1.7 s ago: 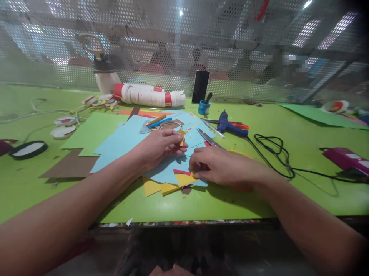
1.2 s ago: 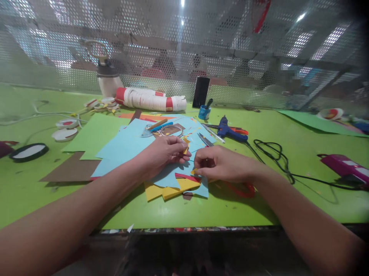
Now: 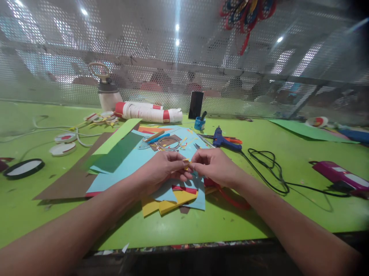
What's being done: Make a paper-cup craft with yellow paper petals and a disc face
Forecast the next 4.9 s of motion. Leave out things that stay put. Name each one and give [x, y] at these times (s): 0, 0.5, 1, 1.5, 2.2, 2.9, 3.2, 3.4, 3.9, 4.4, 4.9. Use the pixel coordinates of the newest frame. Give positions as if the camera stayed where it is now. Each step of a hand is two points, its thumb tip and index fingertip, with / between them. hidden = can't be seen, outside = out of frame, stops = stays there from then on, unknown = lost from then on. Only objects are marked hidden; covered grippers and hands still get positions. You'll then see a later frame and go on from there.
small yellow paper cutout: [187, 164] [189, 166] [188, 165] [187, 161] [185, 159] [189, 156] [189, 155] [188, 154] [188, 156] [188, 157] [181, 148]
left hand: [190, 164]/[189, 167] [196, 170]/[190, 174] [194, 172]/[190, 174] [189, 163]/[189, 164] [188, 164]/[187, 161] [185, 169]/[188, 169] [187, 160]/[189, 165] [192, 157]/[189, 162] [191, 161]/[188, 166] [191, 161]/[187, 167] [186, 151]/[180, 155]
right hand: [191, 167]/[192, 170] [192, 165]/[191, 168] [192, 166]/[195, 168] [192, 161]/[192, 165] [194, 158]/[193, 162] [194, 158]/[194, 162] [193, 158]/[192, 162] [193, 159]/[191, 162] [189, 159]/[193, 162] [190, 160]/[193, 164] [194, 150]/[196, 155]

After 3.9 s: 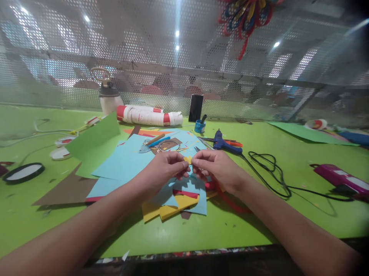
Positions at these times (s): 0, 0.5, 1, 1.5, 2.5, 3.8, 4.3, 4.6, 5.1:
small yellow paper cutout: [189, 160] [189, 161] [182, 152] [168, 141] [173, 136] [173, 141] stops
scissors with red and yellow handles: [222, 186] [222, 186] [222, 186] [220, 176] [228, 171] [221, 180] stops
left hand: [192, 165]/[189, 170] [192, 165]/[189, 171] [187, 155]/[181, 159] [172, 143]/[169, 147] [175, 139]/[171, 145] [177, 146]/[173, 150] [178, 143]/[175, 148] stops
right hand: [190, 163]/[194, 166] [191, 164]/[194, 168] [195, 154]/[197, 159] [228, 187]/[221, 175] [220, 181]/[213, 170] [213, 186]/[210, 186] [215, 187]/[205, 182] [220, 186]/[205, 180] [217, 187]/[205, 178]

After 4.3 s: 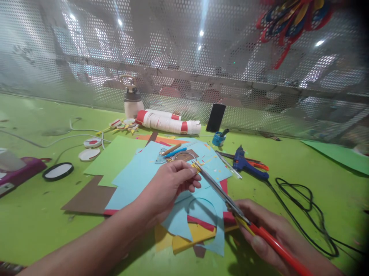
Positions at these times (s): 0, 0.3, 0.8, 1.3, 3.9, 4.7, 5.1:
small yellow paper cutout: [195, 166] [195, 166] [196, 165] [195, 165] [197, 164] [189, 159] [191, 165]
scissors with red and yellow handles: [249, 224] [249, 225] [248, 224] [247, 224] [257, 226] [263, 218] [248, 200]
left hand: [200, 170]/[196, 175] [199, 169]/[196, 173] [199, 168]/[196, 173] [199, 170]/[196, 174] [200, 164]/[198, 172] [189, 157]/[189, 162] [191, 163]/[192, 168]
right hand: [243, 235]/[227, 219] [251, 241]/[227, 216] [247, 238]/[226, 213] [245, 239]/[225, 212] [268, 220]/[230, 222] [262, 230]/[250, 204] [253, 208]/[243, 193]

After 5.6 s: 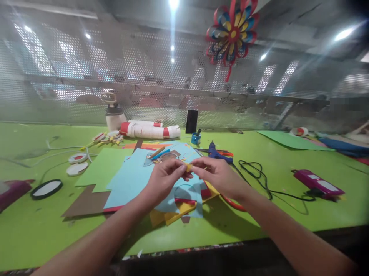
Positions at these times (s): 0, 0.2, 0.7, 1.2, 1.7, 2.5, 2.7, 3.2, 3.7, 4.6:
small yellow paper cutout: [189, 167] [186, 169] [189, 167] [190, 166] [188, 168] [187, 170] [189, 169] [188, 172] [200, 161] [193, 171]
left hand: [189, 167]/[189, 172] [189, 168]/[190, 173] [190, 169]/[191, 173] [191, 172]/[193, 173] [191, 170]/[195, 171] [191, 170]/[187, 167] [192, 170]/[188, 167] [191, 176]/[189, 167] [182, 165]/[180, 163] [64, 183]/[60, 180]
right hand: [193, 170]/[189, 169] [188, 169]/[186, 171] [191, 170]/[189, 167] [193, 170]/[190, 168] [191, 170]/[191, 172] [188, 170]/[189, 172] [187, 171]/[191, 167] [189, 173]/[191, 174] [199, 163]/[202, 162] [194, 174]/[195, 173]

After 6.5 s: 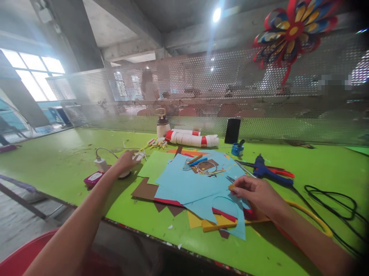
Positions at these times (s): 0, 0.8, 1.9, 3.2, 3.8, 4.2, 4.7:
small yellow paper cutout: [232, 187] [229, 192] [227, 201] [224, 195] [221, 191] [209, 173] [204, 167]
white paper-cup disc: [138, 156] [224, 200] [228, 201] [225, 194] [221, 193] [209, 174] [204, 169]
left hand: [142, 160]/[140, 152] [227, 210]/[228, 179] [229, 210]/[232, 177] [226, 193]/[224, 179] [222, 195]/[223, 186] [211, 177]/[212, 171] [205, 171]/[206, 165]
right hand: [230, 188]/[234, 190] [231, 192]/[233, 194] [230, 188]/[228, 185] [220, 186]/[218, 181] [242, 169]/[241, 172] [251, 165]/[251, 168] [257, 168]/[259, 172]

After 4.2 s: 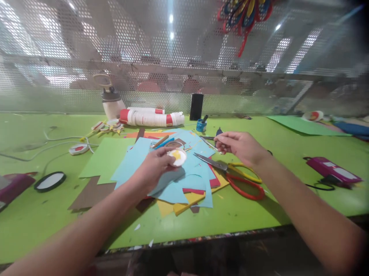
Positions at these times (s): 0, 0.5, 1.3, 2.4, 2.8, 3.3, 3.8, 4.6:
small yellow paper cutout: [176, 156] [171, 150] [182, 164] [182, 164] [183, 165] [183, 164] [181, 163] [177, 164]
white paper-cup disc: [176, 158] [171, 152] [182, 166] [182, 166] [183, 167] [183, 166] [181, 165] [179, 166]
blue hot glue gun: [220, 134] [220, 134] [220, 134] [220, 134] [220, 134] [222, 138] [222, 134] [196, 157]
left hand: [179, 160]/[180, 152] [172, 155]/[173, 147] [185, 166]/[185, 160] [184, 166]/[184, 160] [185, 168]/[185, 160] [184, 167]/[183, 159] [184, 166]/[184, 159] [178, 168]/[180, 159]
right hand: [216, 140]/[216, 143] [220, 142]/[222, 145] [224, 126]/[225, 125] [208, 117]/[210, 114] [226, 129]/[224, 129] [230, 145]/[228, 144] [230, 144]/[228, 137] [210, 171]/[209, 176]

